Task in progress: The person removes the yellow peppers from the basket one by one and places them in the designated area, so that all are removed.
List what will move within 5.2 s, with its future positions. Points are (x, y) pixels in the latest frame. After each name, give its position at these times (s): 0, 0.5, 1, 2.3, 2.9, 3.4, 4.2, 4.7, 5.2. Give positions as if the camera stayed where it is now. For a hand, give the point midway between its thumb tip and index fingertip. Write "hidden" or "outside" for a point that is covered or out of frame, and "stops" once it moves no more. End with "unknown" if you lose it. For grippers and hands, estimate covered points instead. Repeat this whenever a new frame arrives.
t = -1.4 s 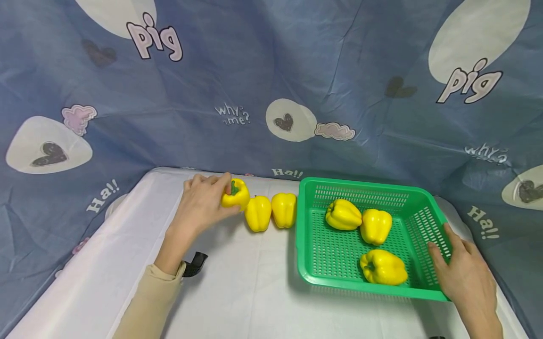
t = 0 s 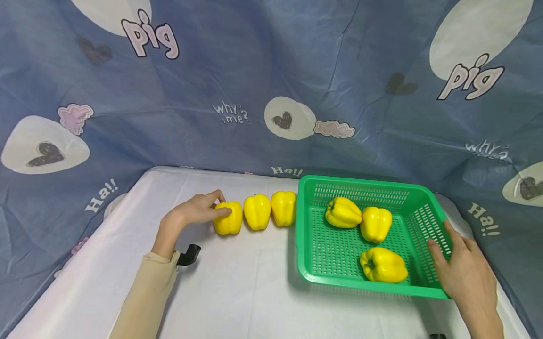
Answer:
left hand: (223, 209) (222, 202) (228, 195) (276, 202) (312, 214) (339, 227) (367, 245) (379, 256) (383, 261)

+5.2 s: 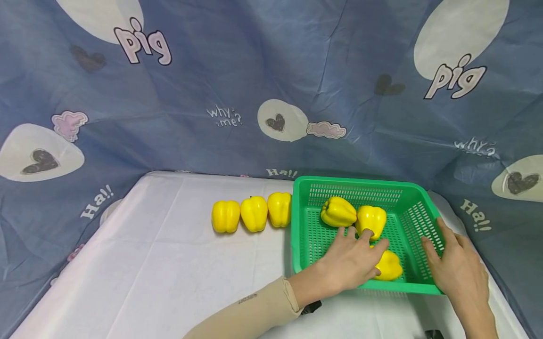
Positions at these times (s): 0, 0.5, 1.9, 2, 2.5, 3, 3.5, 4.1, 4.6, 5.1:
yellow bell pepper: (382, 265) (381, 264) (348, 256) (345, 258) (341, 253) (338, 249) (334, 245) (341, 236) (334, 227) (323, 220)
left hand: (377, 259) (373, 271) (356, 256) (352, 255) (339, 251) (337, 249) (338, 247) (339, 240) (331, 233) (318, 228)

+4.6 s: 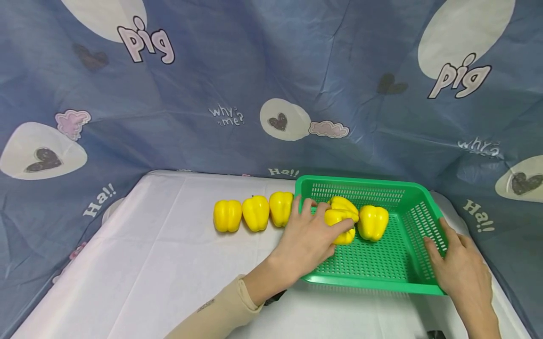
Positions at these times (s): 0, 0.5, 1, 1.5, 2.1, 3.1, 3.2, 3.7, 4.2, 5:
yellow bell pepper: (337, 227) (325, 219) (308, 215) (288, 209) (261, 207) (200, 218) (196, 219) (193, 219) (195, 218) (199, 216)
left hand: (334, 233) (320, 227) (307, 226) (285, 217) (258, 214) (197, 211) (194, 211) (187, 208) (190, 207) (193, 203)

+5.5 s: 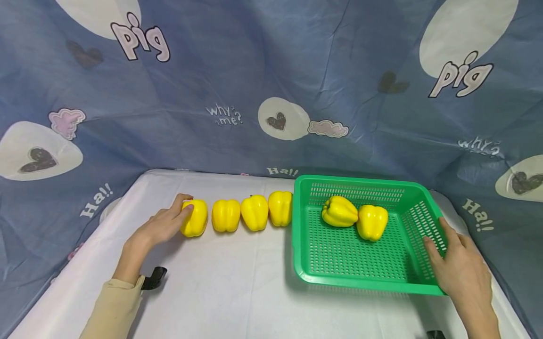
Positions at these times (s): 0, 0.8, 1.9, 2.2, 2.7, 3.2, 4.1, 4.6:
left hand: (188, 202) (191, 200) (249, 201) (269, 204) (302, 211) (325, 217) (337, 219) (341, 222)

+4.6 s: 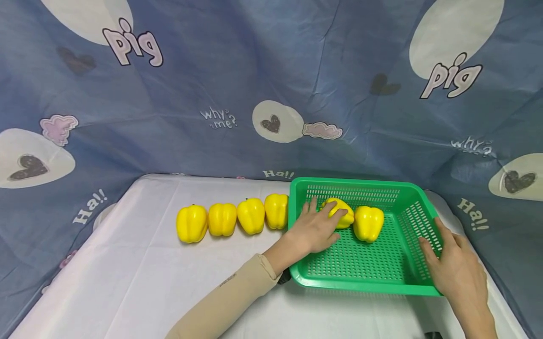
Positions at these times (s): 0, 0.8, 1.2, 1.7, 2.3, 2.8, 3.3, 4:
yellow bell pepper: (337, 214) (333, 218) (334, 231) (335, 238) (335, 238) (338, 227) (325, 218) (308, 215)
left hand: (337, 223) (330, 222) (327, 222) (331, 233) (331, 235) (337, 226) (327, 219) (304, 214)

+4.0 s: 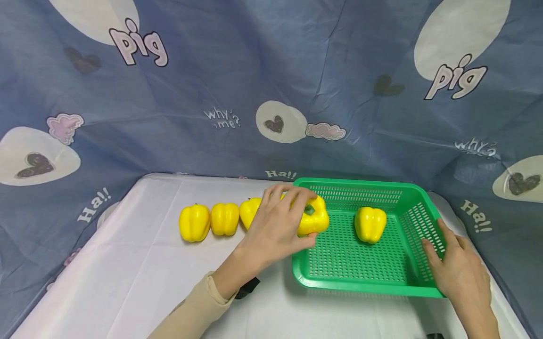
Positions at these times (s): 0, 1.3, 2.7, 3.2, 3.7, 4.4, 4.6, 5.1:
yellow bell pepper: (311, 215) (274, 227) (278, 248) stops
left hand: (307, 214) (269, 223) (276, 239) (277, 237) (280, 230) (295, 223) (302, 221) (321, 227)

